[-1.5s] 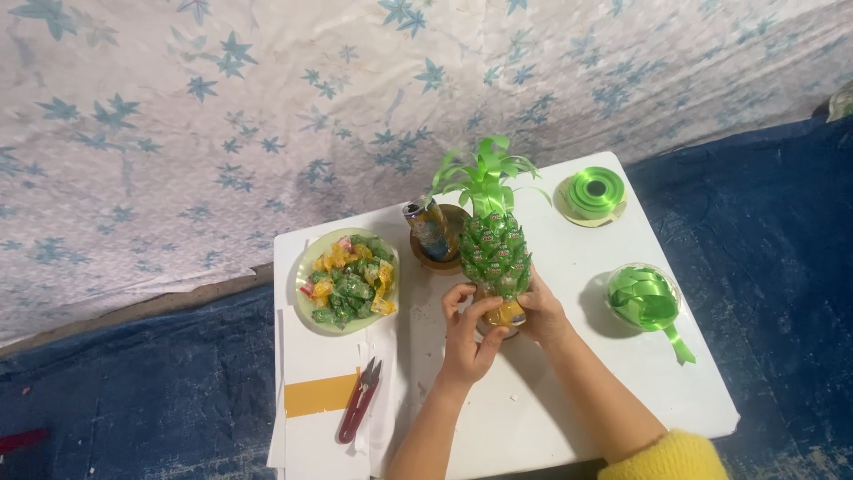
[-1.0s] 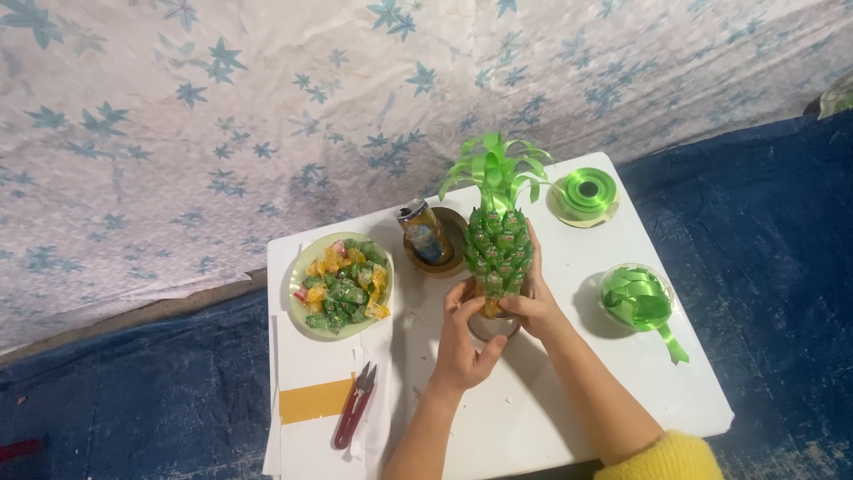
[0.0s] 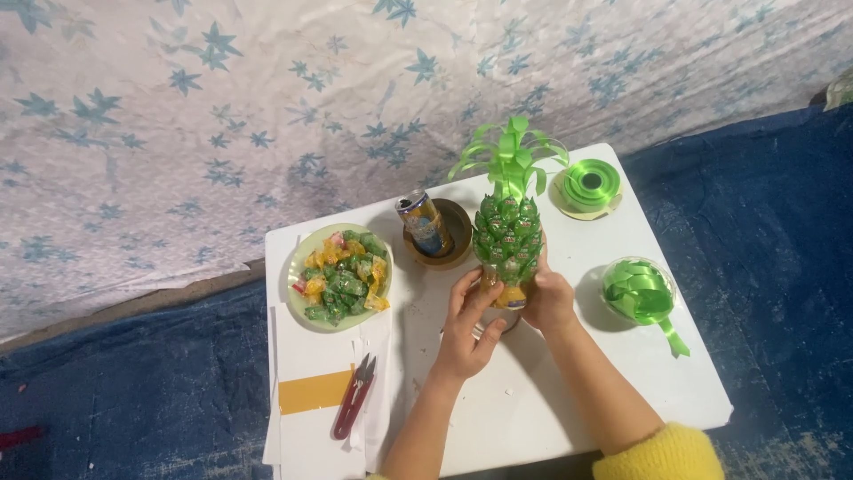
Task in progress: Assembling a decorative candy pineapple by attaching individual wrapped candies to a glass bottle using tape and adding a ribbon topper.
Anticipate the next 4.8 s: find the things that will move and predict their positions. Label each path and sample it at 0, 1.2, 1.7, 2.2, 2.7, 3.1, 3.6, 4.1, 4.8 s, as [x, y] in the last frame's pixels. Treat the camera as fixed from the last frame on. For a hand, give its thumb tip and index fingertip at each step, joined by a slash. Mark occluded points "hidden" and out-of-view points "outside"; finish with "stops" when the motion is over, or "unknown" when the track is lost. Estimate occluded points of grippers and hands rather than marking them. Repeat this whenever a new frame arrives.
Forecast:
candy pineapple with green ribbon top: [508, 227] [510, 245] [481, 277] [473, 290] [477, 278] [498, 274] [486, 272] [485, 277] [479, 279]
left hand: [501, 319]/[500, 284] [454, 315]/[471, 299] [460, 365]/[433, 279] [479, 361]/[436, 277] [502, 356]/[458, 286] [467, 360]/[470, 284] [509, 353]/[481, 283] [479, 352]/[463, 282] [490, 346]/[465, 283]
right hand: [532, 273]/[526, 219] [553, 232]/[503, 227] [501, 257]/[458, 240] [480, 267]/[451, 245] [491, 249]/[483, 249] [468, 229]/[490, 248] [478, 226]/[471, 238] [453, 235]/[472, 260] [441, 267]/[462, 237]

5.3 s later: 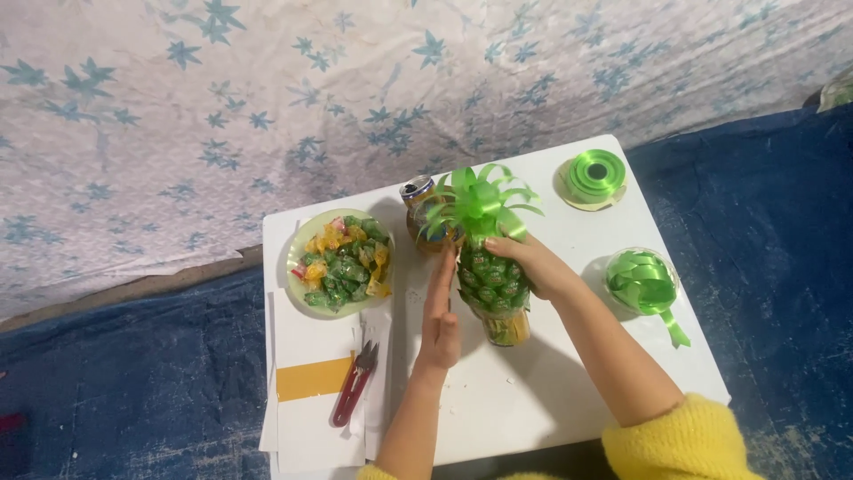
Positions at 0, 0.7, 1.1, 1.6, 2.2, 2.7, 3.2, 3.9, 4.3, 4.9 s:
candy pineapple with green ribbon top: [490, 264] [462, 281] [463, 288] [486, 280] [501, 230] [506, 226] [562, 195] [551, 198] stops
left hand: [447, 319]/[445, 245] [430, 298]/[420, 250] [441, 299]/[441, 253] [393, 313]/[394, 244] [488, 305]/[440, 247] [483, 292]/[435, 246] [485, 297]/[441, 256] [364, 325]/[363, 296] [332, 263]/[335, 245] [330, 225]/[333, 223]
right hand: [462, 233]/[471, 215] [427, 254]/[440, 251] [416, 293]/[446, 253] [431, 258]/[458, 245] [487, 183]/[495, 194] [494, 196]/[506, 194] [540, 205]/[556, 192] [537, 256]/[598, 226] [475, 283]/[477, 280] [474, 295]/[465, 305]

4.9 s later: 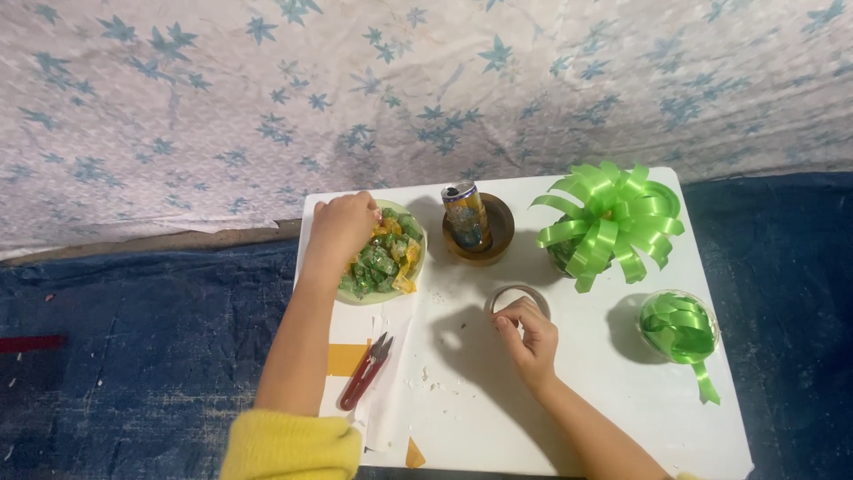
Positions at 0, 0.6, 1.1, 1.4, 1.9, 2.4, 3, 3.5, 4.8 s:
red thread snips: [365, 372] [365, 372] [365, 372] [365, 372] [371, 365] [454, 359] [482, 347] [480, 348] [485, 353]
green wrapped candy: hidden hidden [465, 308] [500, 307] [496, 309] [497, 312] [490, 313] [491, 318] [499, 320]
left hand: [370, 215]/[373, 214] [374, 262]/[370, 265] [453, 318]/[456, 321] [488, 325]/[495, 321] [368, 395]/[358, 363] [459, 380]/[446, 337] [480, 373]/[474, 331] [476, 372]/[469, 330] [483, 378]/[477, 337]
right hand: [501, 311]/[490, 319] [497, 311]/[486, 319] [492, 328]/[473, 302] [491, 315]/[495, 300] [491, 321]/[490, 293] [493, 320]/[488, 303] [490, 319]/[482, 300] [490, 325]/[481, 306] [497, 326]/[490, 310]

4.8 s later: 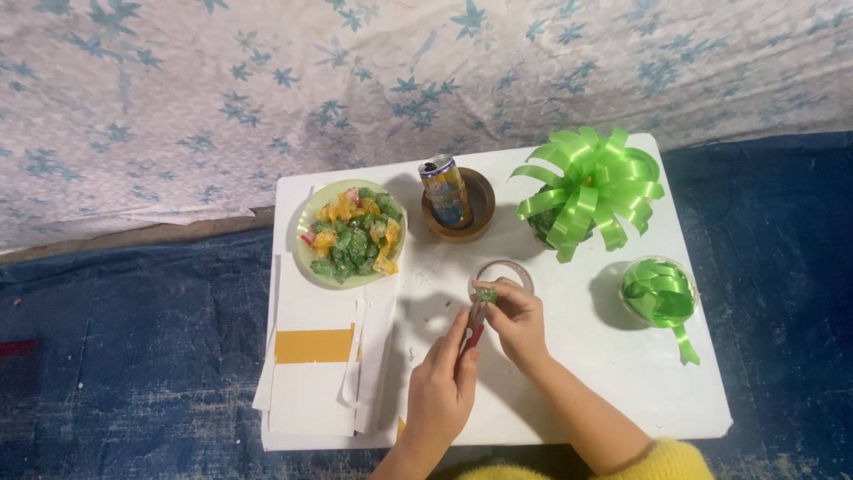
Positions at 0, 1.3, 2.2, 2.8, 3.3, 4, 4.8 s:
red thread snips: [472, 328] [474, 326] [420, 339] [378, 332] [360, 339] stops
thin roll of white tape: [504, 284] [504, 284] [504, 284] [504, 284] [504, 284] [454, 295] [462, 285]
green wrapped candy: [485, 295] [481, 299] [501, 267] [510, 264] [506, 273] hidden hidden
left hand: [470, 353]/[463, 313] [471, 348]/[461, 310] [424, 356]/[413, 322] [380, 343]/[365, 323] [474, 329]/[485, 309] [445, 318]/[455, 316] [361, 356]/[351, 323]
right hand: [483, 300]/[475, 285] [479, 306]/[473, 286] [500, 278]/[492, 265] [507, 274]/[503, 271] [497, 284]/[499, 262] [480, 312]/[465, 297] [486, 298]/[482, 302]

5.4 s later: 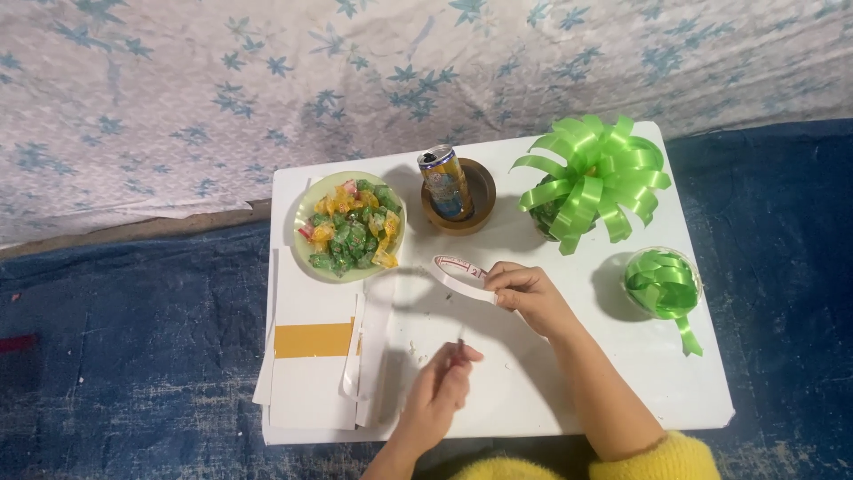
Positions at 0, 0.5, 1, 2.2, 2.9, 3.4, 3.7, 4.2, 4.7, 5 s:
red thread snips: [457, 356] [484, 337] [487, 334] [347, 328] [331, 328] [329, 344] stops
thin roll of white tape: [464, 277] [460, 291] [459, 295] [478, 260] [478, 267] stops
left hand: [461, 365]/[480, 363] [481, 340]/[493, 361] [485, 339]/[493, 361] [345, 336]/[343, 315] [322, 332]/[323, 333] [289, 335]/[297, 338] [394, 336]/[393, 346] [460, 389]/[472, 353] [475, 392]/[441, 330] [506, 350]/[457, 295]
right hand: [493, 298]/[484, 293] [492, 309]/[480, 305] [490, 313]/[481, 311] [482, 305]/[477, 282] [487, 300]/[474, 283] [490, 298]/[474, 285] [493, 287]/[477, 279] [500, 280]/[482, 272] stops

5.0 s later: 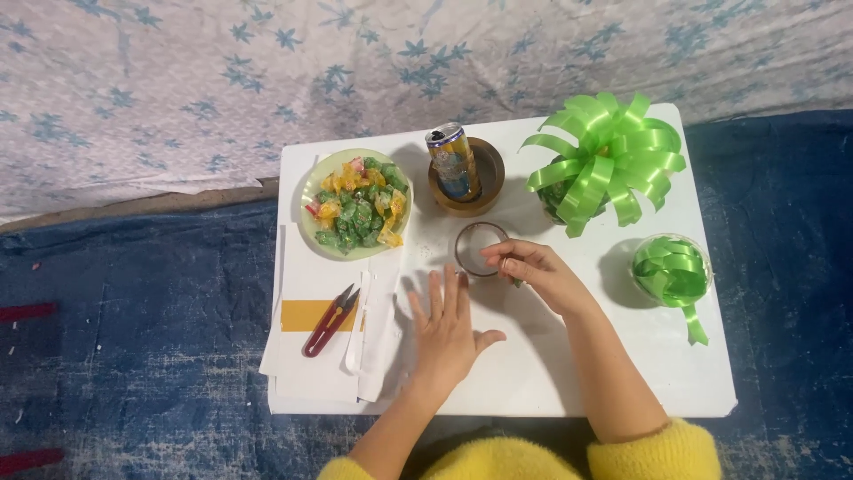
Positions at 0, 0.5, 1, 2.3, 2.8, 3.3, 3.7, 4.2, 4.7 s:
green wrapped candy: [516, 280] [516, 280] [514, 281] [510, 283] [504, 288] [500, 279] [497, 272] [478, 270] [485, 274]
left hand: [508, 332]/[461, 276] [413, 338]/[372, 284] [418, 327]/[379, 276] [334, 332]/[315, 305] [482, 284]/[489, 275] [484, 282]/[484, 281] [493, 273]/[480, 251] [467, 263]/[447, 238] [476, 265]/[449, 238]
right hand: [504, 264]/[487, 256] [502, 262]/[485, 255] [501, 263]/[485, 255] [497, 266]/[479, 259] [498, 279]/[478, 267] [490, 285]/[479, 234] [532, 264]/[518, 212] [476, 268]/[474, 259] [486, 260]/[485, 260]

